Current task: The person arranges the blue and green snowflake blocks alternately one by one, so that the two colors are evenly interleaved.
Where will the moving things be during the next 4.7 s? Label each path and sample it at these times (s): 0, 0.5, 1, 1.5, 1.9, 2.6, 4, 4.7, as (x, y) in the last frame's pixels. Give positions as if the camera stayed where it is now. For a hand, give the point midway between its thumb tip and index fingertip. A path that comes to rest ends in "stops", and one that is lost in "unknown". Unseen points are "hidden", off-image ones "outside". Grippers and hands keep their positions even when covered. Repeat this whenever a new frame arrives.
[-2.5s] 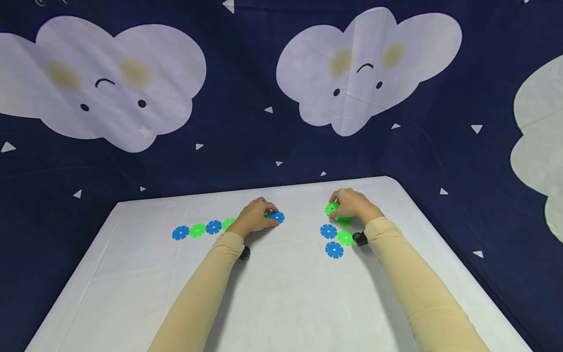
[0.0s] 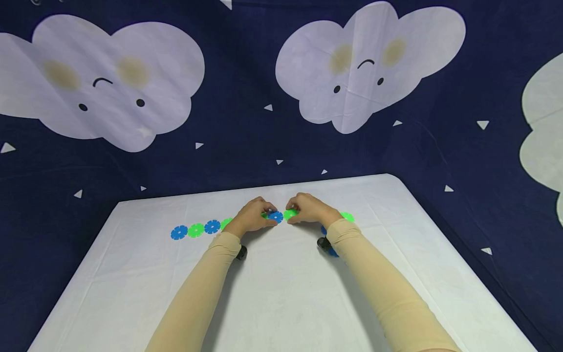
blue snowflake block: (325, 230) (325, 230) (325, 230) (330, 229) (331, 230) (331, 229) (325, 226) (315, 217)
left hand: (278, 218) (278, 218) (282, 217) (287, 217) (289, 217) stops
right hand: (288, 217) (289, 215) (309, 221) (326, 231) (329, 233) (328, 233) (325, 228) (314, 219)

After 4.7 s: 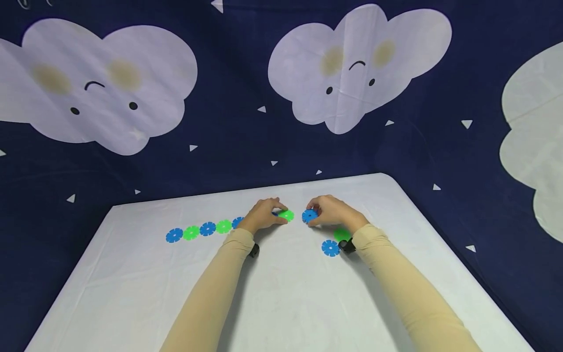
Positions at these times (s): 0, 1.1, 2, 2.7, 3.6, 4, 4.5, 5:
left hand: (289, 216) (288, 217) (287, 217) (288, 218) (288, 217) (289, 215) (301, 214) (305, 214)
right hand: (308, 218) (301, 216) (302, 217) (303, 217) (303, 215) (317, 212) (337, 216) (339, 218)

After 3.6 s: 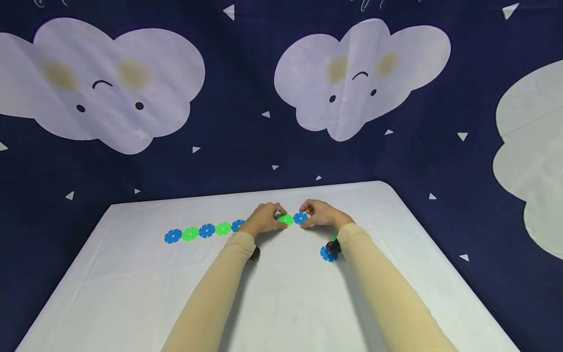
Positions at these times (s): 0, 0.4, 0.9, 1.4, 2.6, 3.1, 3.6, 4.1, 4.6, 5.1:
green snowflake block: hidden (339, 223) (339, 223) (339, 222) (336, 219) (328, 214) (319, 212) (316, 214) stops
left hand: (288, 220) (289, 218) (301, 218) (304, 218) stops
right hand: (302, 219) (316, 216) (336, 221) (338, 223) (335, 222) (327, 216) (318, 214) (316, 216) (315, 217) (323, 225)

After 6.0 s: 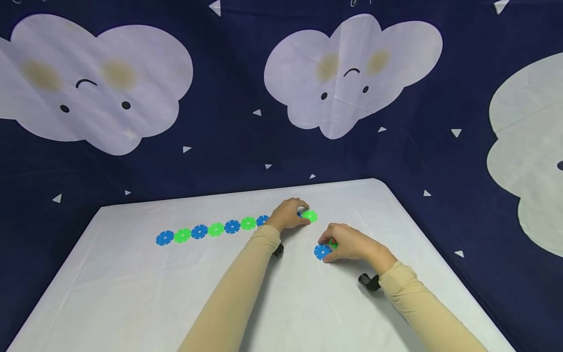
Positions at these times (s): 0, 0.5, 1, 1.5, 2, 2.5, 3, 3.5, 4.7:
blue snowflake block: (323, 252) (323, 252) (322, 252) (321, 252) (321, 252) (325, 235) (329, 221) (330, 217) (324, 215)
right hand: (322, 254) (323, 255) (323, 255) (320, 255) (321, 256) (324, 239) (329, 223) (329, 219) (323, 217)

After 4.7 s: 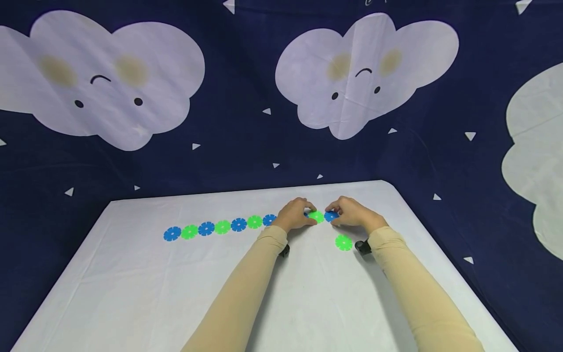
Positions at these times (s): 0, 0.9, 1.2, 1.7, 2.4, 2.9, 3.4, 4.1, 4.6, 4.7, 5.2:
green snowflake block: (344, 242) (344, 242) (344, 242) (344, 242) (345, 242) (347, 241) (349, 241) (349, 240) (354, 224) (355, 222) (352, 216)
left hand: (317, 217) (317, 217) (317, 217) (324, 214) (330, 215) stops
right hand: (330, 218) (330, 217) (336, 221) (341, 241) (345, 246) (345, 245) (347, 246) (350, 246) (353, 227) (354, 224) (352, 218)

